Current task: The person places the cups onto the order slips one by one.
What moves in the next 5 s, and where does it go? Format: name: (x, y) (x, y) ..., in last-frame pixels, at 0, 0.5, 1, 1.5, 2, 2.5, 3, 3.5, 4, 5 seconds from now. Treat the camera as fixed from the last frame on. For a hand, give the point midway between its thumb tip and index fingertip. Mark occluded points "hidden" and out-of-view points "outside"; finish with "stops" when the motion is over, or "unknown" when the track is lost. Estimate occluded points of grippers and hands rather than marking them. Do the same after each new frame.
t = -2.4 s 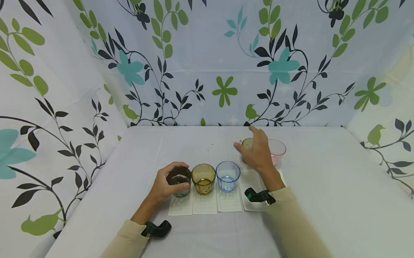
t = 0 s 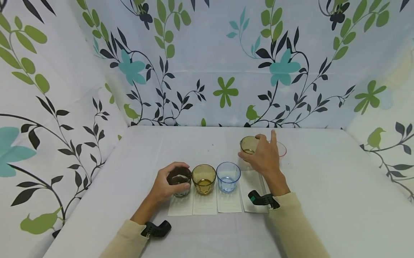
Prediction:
amber glass cup: (249, 149) (249, 147) (249, 145) (250, 144) (250, 148) (251, 153) (251, 160) (253, 170) (253, 176) (252, 177)
right hand: (246, 145) (243, 142) (244, 141) (243, 141) (242, 145) (243, 149) (244, 156) (245, 166) (245, 173) (243, 176)

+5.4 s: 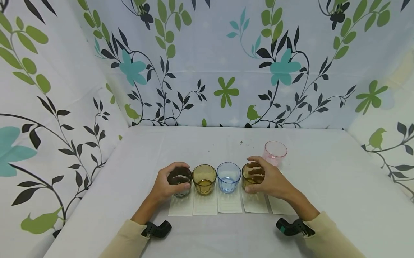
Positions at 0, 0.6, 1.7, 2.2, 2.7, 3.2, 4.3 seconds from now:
right hand: (242, 174) (247, 158) (266, 138) (266, 137) (268, 139) stops

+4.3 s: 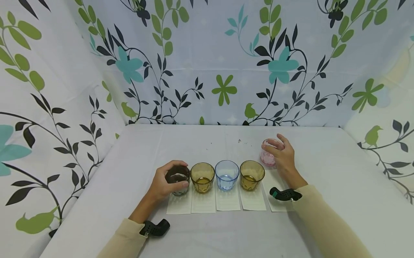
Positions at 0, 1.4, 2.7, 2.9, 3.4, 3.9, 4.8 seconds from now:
pink glass cup: (271, 152) (272, 153) (276, 154) (276, 156) (277, 165) (275, 172) (275, 175)
right hand: (267, 138) (263, 145) (266, 148) (266, 150) (267, 158) (265, 165) (265, 170)

